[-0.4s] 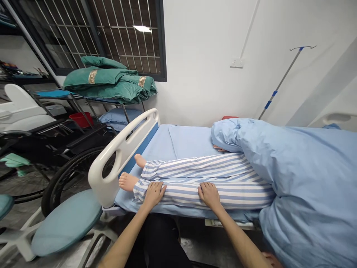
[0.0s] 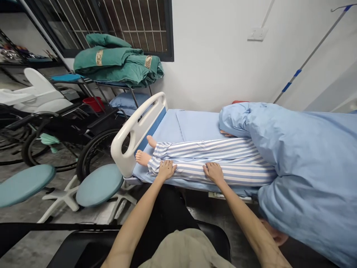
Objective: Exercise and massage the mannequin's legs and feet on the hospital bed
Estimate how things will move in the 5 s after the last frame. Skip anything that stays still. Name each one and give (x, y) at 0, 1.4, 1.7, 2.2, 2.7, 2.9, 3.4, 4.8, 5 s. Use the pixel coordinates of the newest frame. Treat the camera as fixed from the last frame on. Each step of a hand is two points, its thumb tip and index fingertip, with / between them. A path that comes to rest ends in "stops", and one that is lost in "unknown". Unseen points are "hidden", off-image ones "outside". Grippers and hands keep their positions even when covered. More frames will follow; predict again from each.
left hand: (175, 165)/(173, 161) (176, 163)/(173, 162) (174, 156)/(174, 156) (172, 155)/(173, 155) (172, 150)/(173, 150) (172, 156)/(174, 156) (169, 152)/(172, 148) (167, 142)/(170, 142) (168, 140)/(171, 141)
right hand: (205, 165)/(206, 166) (204, 165)/(205, 165) (204, 165)/(205, 165) (204, 165)/(205, 163) (204, 165)/(204, 164) (204, 165)/(204, 164) (186, 157)/(186, 156) (169, 137)/(170, 142) (171, 135)/(172, 140)

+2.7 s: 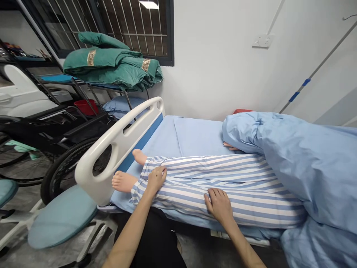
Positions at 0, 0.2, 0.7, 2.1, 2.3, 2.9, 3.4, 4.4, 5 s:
blue and white striped pajama trousers: (215, 186) (215, 186) (215, 186) (208, 184) (207, 185) (210, 185) stops
left hand: (165, 171)/(167, 170) (165, 179)/(167, 178) (162, 173)/(166, 168) (160, 158)/(163, 159) (162, 156)/(166, 158) (165, 157)/(167, 158) (166, 154)/(169, 156) (171, 152)/(174, 155) (173, 154)/(174, 157)
right hand: (207, 195)/(207, 193) (207, 195)/(207, 192) (184, 183)/(184, 181) (162, 152)/(164, 159) (165, 150)/(167, 157) (164, 152)/(165, 159) (169, 149)/(171, 156) (174, 148)/(174, 156) (175, 153)/(175, 157)

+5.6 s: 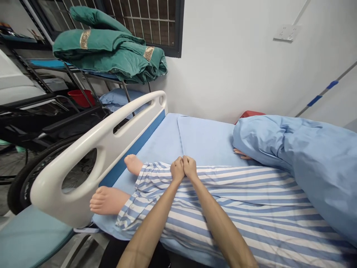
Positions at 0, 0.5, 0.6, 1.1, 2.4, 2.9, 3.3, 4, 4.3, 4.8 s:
blue and white striped pajama trousers: (223, 203) (224, 205) (223, 205) (220, 207) (220, 208) (220, 207) (217, 207) (223, 204) stops
left hand: (182, 161)/(184, 165) (182, 161)/(184, 165) (182, 161)/(185, 164) (186, 161)/(189, 164) (198, 159)/(201, 163) (210, 161)/(213, 164) (217, 162)/(220, 166) (244, 162)/(247, 166) (248, 162)/(252, 166) (236, 161)/(241, 163)
right hand: (185, 157)/(183, 166) (184, 159)/(182, 166) (185, 158)/(184, 166) (191, 156)/(190, 164) (204, 156)/(203, 164) (225, 156)/(224, 165) (229, 158)/(228, 165) (256, 156)/(249, 162) (261, 157)/(252, 160) (273, 161)/(265, 164)

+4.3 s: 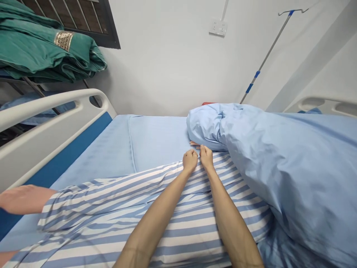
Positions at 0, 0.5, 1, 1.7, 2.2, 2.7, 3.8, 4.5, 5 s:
blue and white striped pajama trousers: (170, 206) (173, 205) (170, 207) (159, 212) (157, 214) (155, 215) (165, 208) (168, 203) (170, 204)
left hand: (194, 153)/(198, 156) (182, 155)/(186, 157) (93, 184)/(101, 186) (97, 174)/(105, 176) (121, 171)/(125, 174) (139, 168)/(143, 172) (172, 160)/(176, 163) (194, 154)/(198, 157) (202, 152)/(206, 156)
right hand: (202, 146)/(197, 151) (215, 147)/(211, 151) (210, 149)/(210, 152) (103, 171)/(103, 182) (129, 160)/(130, 171) (148, 158)/(151, 168) (188, 150)/(189, 159) (208, 146)/(202, 150) (212, 147)/(209, 154)

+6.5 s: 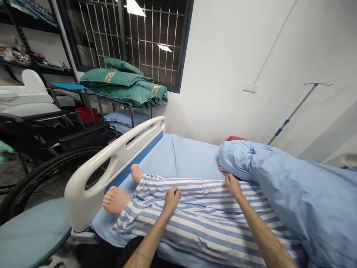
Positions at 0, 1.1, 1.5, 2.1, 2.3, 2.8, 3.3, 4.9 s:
blue and white striped pajama trousers: (204, 211) (198, 208) (197, 206) (202, 205) (202, 205) (207, 204) (208, 203) (208, 210)
left hand: (178, 192)/(180, 197) (173, 171)/(175, 174) (184, 170)/(185, 173) (201, 173)/(203, 176) (204, 175)/(206, 179) (218, 175)/(220, 179) (230, 176)/(233, 179) (173, 199)/(177, 203)
right hand: (226, 177)/(225, 181) (181, 166)/(181, 174) (191, 166)/(191, 174) (209, 167)/(209, 175) (215, 168)/(216, 176) (232, 169)/(232, 177) (237, 170)/(234, 177) (236, 178)/(236, 181)

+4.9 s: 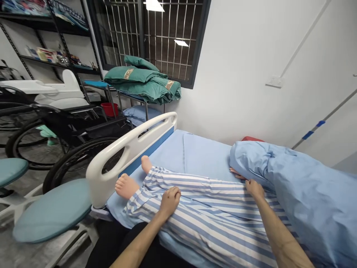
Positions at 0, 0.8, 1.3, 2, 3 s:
blue and white striped pajama trousers: (212, 209) (200, 218) (204, 220) (208, 221) (207, 216)
left hand: (177, 193)/(180, 198) (162, 199)/(166, 202) (156, 198)/(160, 200) (144, 197)/(149, 187) (159, 196)/(161, 193)
right hand: (247, 181)/(246, 185) (171, 197)/(173, 207) (167, 198)/(167, 202) (163, 199)/(163, 202) (158, 195)/(158, 201)

